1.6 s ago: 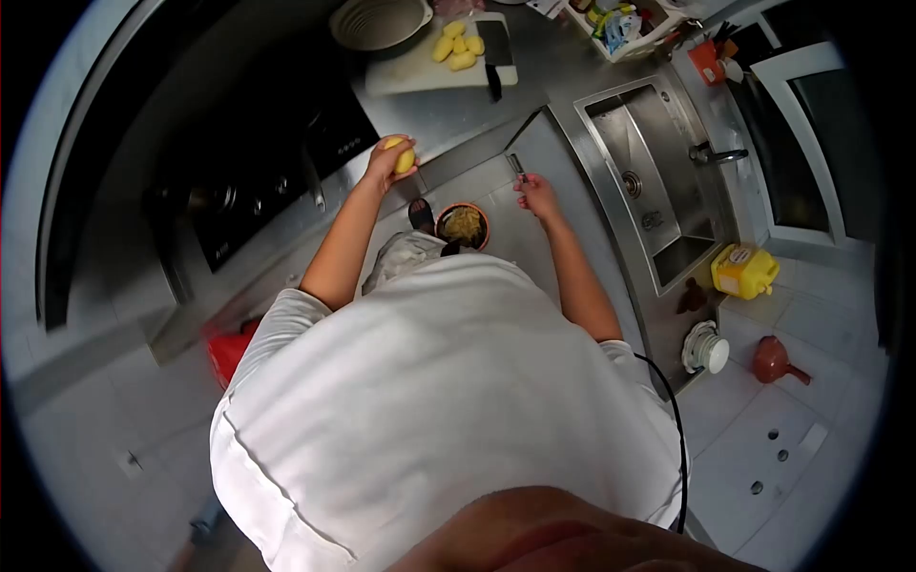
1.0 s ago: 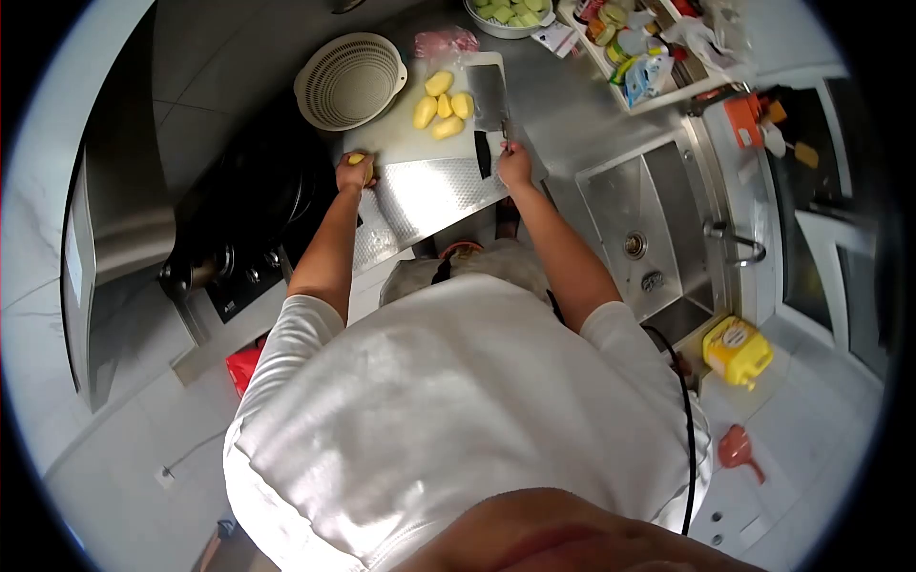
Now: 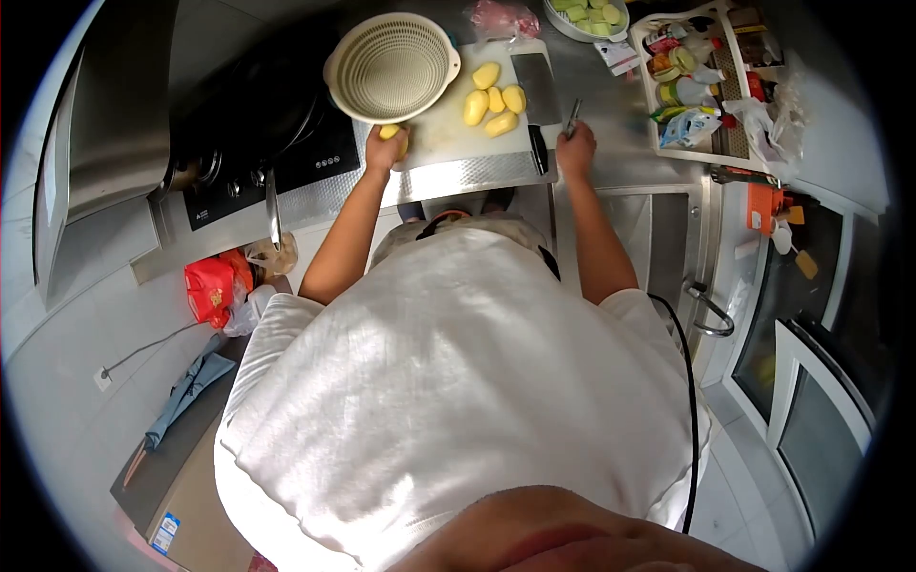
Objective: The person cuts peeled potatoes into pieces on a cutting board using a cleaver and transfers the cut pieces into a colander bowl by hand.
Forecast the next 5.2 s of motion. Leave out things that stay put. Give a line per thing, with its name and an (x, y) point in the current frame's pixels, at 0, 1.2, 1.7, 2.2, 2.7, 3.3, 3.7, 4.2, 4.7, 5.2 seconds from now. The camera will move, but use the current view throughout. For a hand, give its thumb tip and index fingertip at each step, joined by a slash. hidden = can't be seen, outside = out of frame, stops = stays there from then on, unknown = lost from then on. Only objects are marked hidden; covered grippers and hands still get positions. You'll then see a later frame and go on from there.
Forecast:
peeled yellow potato: (392, 136) (427, 140) (425, 138) (428, 135) (427, 137) (425, 134) (426, 128) (421, 121) (415, 132) (414, 127)
cleaver with black handle: (535, 100) (467, 134) (438, 142) (446, 139) (458, 125) (474, 132) (480, 130) (479, 131) (436, 140) (434, 132)
left hand: (407, 128)/(398, 123) (439, 148)/(418, 135) (438, 146)/(419, 138) (438, 144)/(417, 135) (435, 147)/(414, 130) (428, 138)/(424, 129) (432, 145)/(433, 123) (434, 127)/(416, 107) (426, 139)/(409, 127) (425, 134)/(407, 128)
right hand: (564, 129)/(575, 121) (480, 173)/(491, 182) (457, 174)/(473, 180) (458, 166)/(473, 172) (484, 143)/(490, 166) (499, 155)/(497, 178) (501, 161)/(497, 182) (499, 165)/(497, 186) (452, 176)/(471, 184) (447, 164)/(461, 176)

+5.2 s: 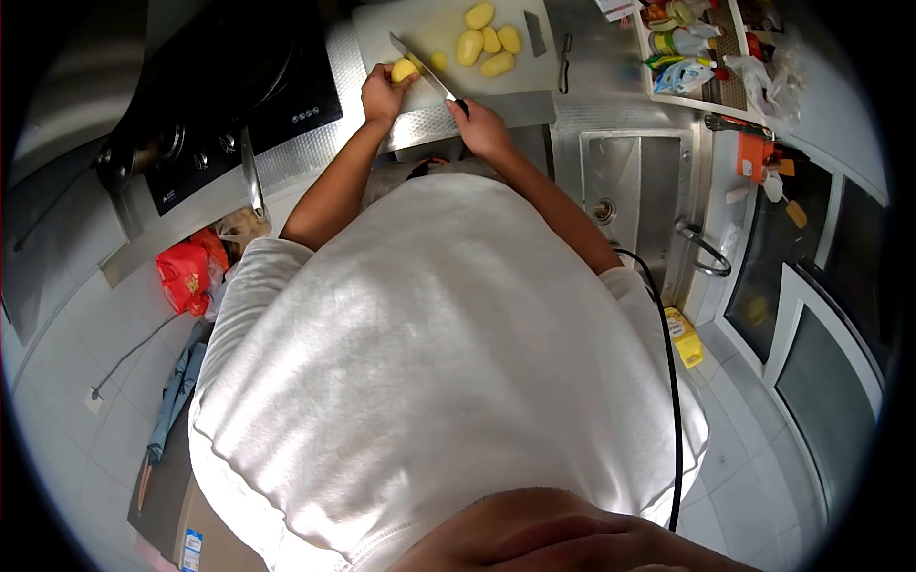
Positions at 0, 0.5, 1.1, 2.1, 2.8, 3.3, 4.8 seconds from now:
cleaver with black handle: (428, 71) (439, 62) (445, 62) (486, 61) (432, 73) (423, 82) (441, 62)
left hand: (417, 75)/(395, 70) (414, 74)/(395, 68) (395, 69)/(392, 57) (418, 61)/(422, 43) (413, 87)/(386, 65) (414, 82)/(385, 65) (395, 75)/(384, 55)
right hand: (447, 104)/(460, 116) (469, 72)/(480, 98) (482, 72)/(486, 101) (518, 91)/(510, 119) (459, 104)/(469, 116) (452, 110)/(469, 116) (479, 65)/(491, 92)

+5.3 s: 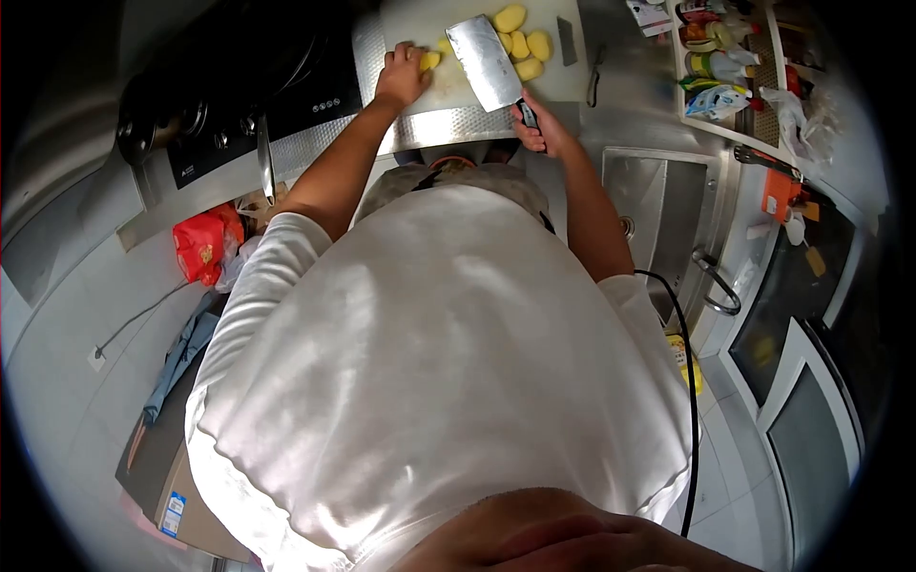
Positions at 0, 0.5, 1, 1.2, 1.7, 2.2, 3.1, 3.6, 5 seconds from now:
peeled yellow potato: (426, 60) (428, 53) (420, 59) (423, 67) (418, 63) (416, 60) (416, 62) (415, 60) (400, 69)
cleaver with black handle: (488, 69) (503, 76) (495, 70) (491, 68) (454, 73) (448, 65) (440, 68) (438, 63) (465, 77)
left hand: (430, 71)/(425, 42) (439, 59)/(432, 50) (436, 67)/(423, 55) (437, 84)/(426, 57) (423, 75)/(407, 75) (417, 60)/(405, 53) (418, 59)/(405, 57) (424, 57)/(406, 52) (396, 66)/(391, 56)
right hand: (525, 90)/(520, 118) (537, 106)/(527, 134) (528, 98)/(519, 126) (523, 97)/(517, 125) (476, 109)/(488, 122) (470, 101)/(482, 116) (453, 102)/(468, 118) (453, 93)/(460, 107) (494, 100)/(492, 126)

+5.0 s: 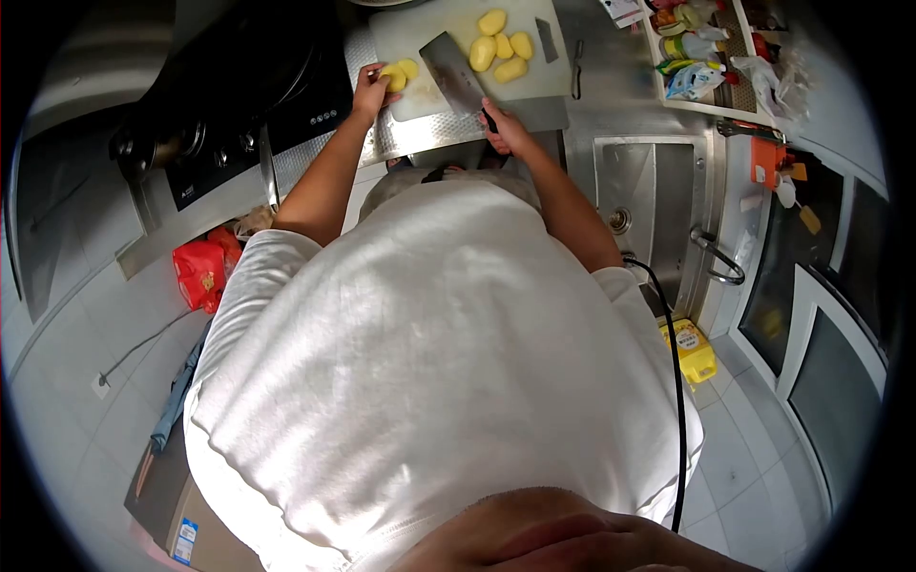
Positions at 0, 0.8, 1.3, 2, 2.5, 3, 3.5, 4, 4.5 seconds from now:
peeled yellow potato: (392, 77) (424, 68) (410, 93) stops
cleaver with black handle: (455, 79) (487, 70) (449, 75) (433, 86) (430, 86) (454, 78) (469, 69) (454, 75) (432, 90)
left hand: (389, 74)/(383, 66) (438, 63)/(431, 59) (418, 88)/(402, 84) (413, 89)/(405, 81) (414, 85)/(404, 80) (417, 86)/(402, 80) (422, 103)/(412, 80) (417, 99)/(402, 85) (421, 100)/(404, 91)
right hand: (485, 98)/(484, 123) (514, 100)/(506, 125) (471, 106)/(477, 130) (459, 115)/(479, 126) (454, 114)/(476, 122) (482, 90)/(491, 115) (500, 98)/(503, 119) (484, 108)/(486, 130) (457, 123)/(475, 136)

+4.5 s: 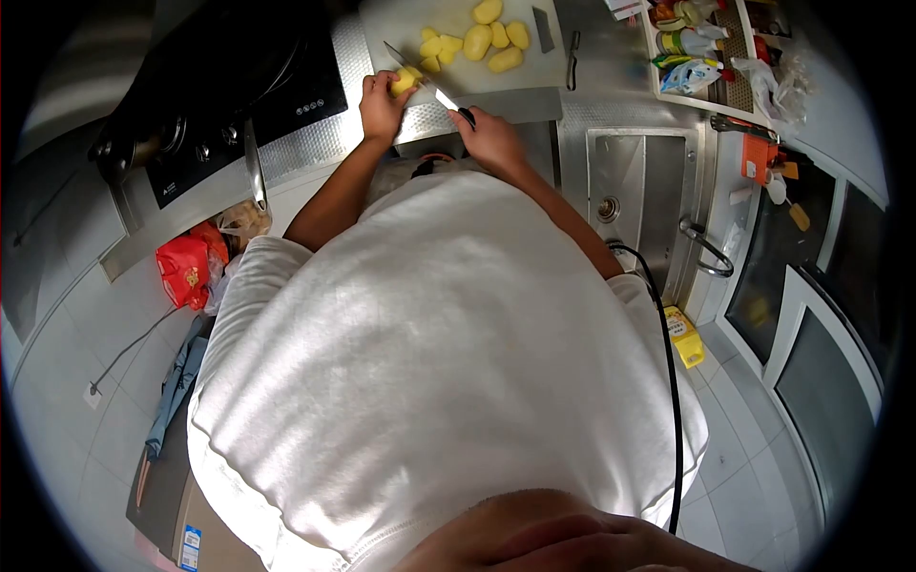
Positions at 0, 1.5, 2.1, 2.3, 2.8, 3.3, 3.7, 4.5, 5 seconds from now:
peeled yellow potato: (405, 80) (403, 83) (391, 80) (388, 76) (403, 62) (395, 61) (393, 73) (397, 80) (397, 82)
cleaver with black handle: (426, 80) (435, 71) (444, 73) (447, 71) (480, 62) (482, 62) (457, 64) (425, 84) (422, 76)
left hand: (414, 90)/(396, 80) (414, 88)/(399, 77) (397, 88)/(386, 74) (397, 84)/(386, 67) (418, 71)/(410, 60) (410, 63)/(398, 54) (415, 85)/(397, 76) stops
right hand: (453, 115)/(470, 128) (463, 83)/(476, 107) (478, 82)/(486, 108) (481, 85)/(484, 112) (510, 87)/(501, 114) (512, 89)/(504, 116) (486, 94)/(485, 120) (453, 112)/(469, 123) (447, 102)/(464, 114)

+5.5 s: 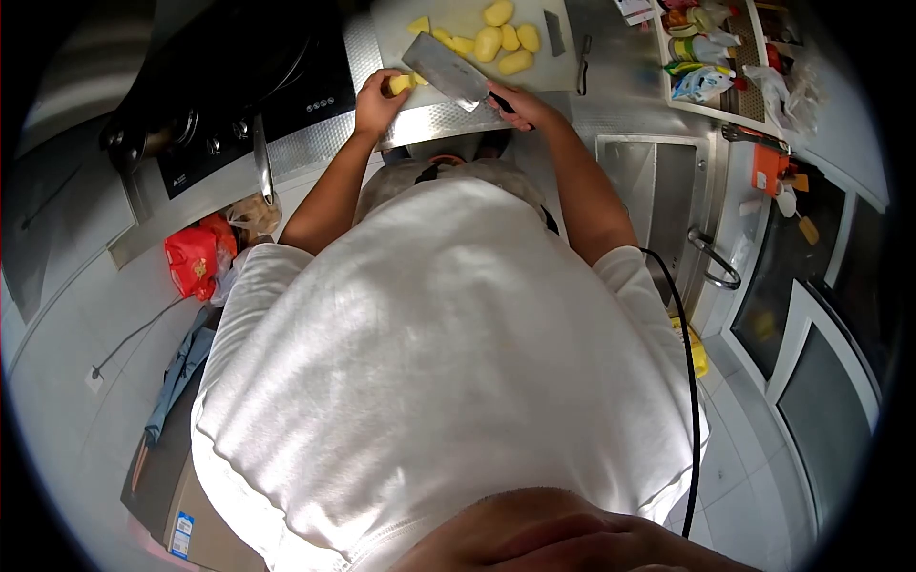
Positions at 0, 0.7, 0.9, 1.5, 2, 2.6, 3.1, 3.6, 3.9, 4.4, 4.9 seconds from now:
peeled yellow potato: (399, 84) (408, 63) (413, 60) (419, 81) (418, 81) (416, 82) (411, 79) stops
cleaver with black handle: (452, 74) (496, 72) (497, 72) (440, 81) (436, 83) (434, 71) (436, 70) (453, 53) (431, 71) (429, 78) (425, 79)
left hand: (412, 88)/(399, 75) (417, 65)/(410, 64) (424, 59)/(417, 54) (412, 83)/(407, 77) (415, 83)/(408, 76) (413, 83)/(407, 77) (425, 80)/(406, 77) (406, 84)/(394, 74) (402, 81)/(396, 81) stops
right hand: (487, 81)/(498, 107) (525, 100)/(518, 127) (526, 101)/(519, 127) (465, 117)/(483, 126) (462, 116)/(480, 125) (464, 90)/(473, 99) (465, 86)/(476, 104) (481, 85)/(486, 109) (455, 106)/(467, 121) (450, 111)/(465, 125) (447, 110)/(459, 124)

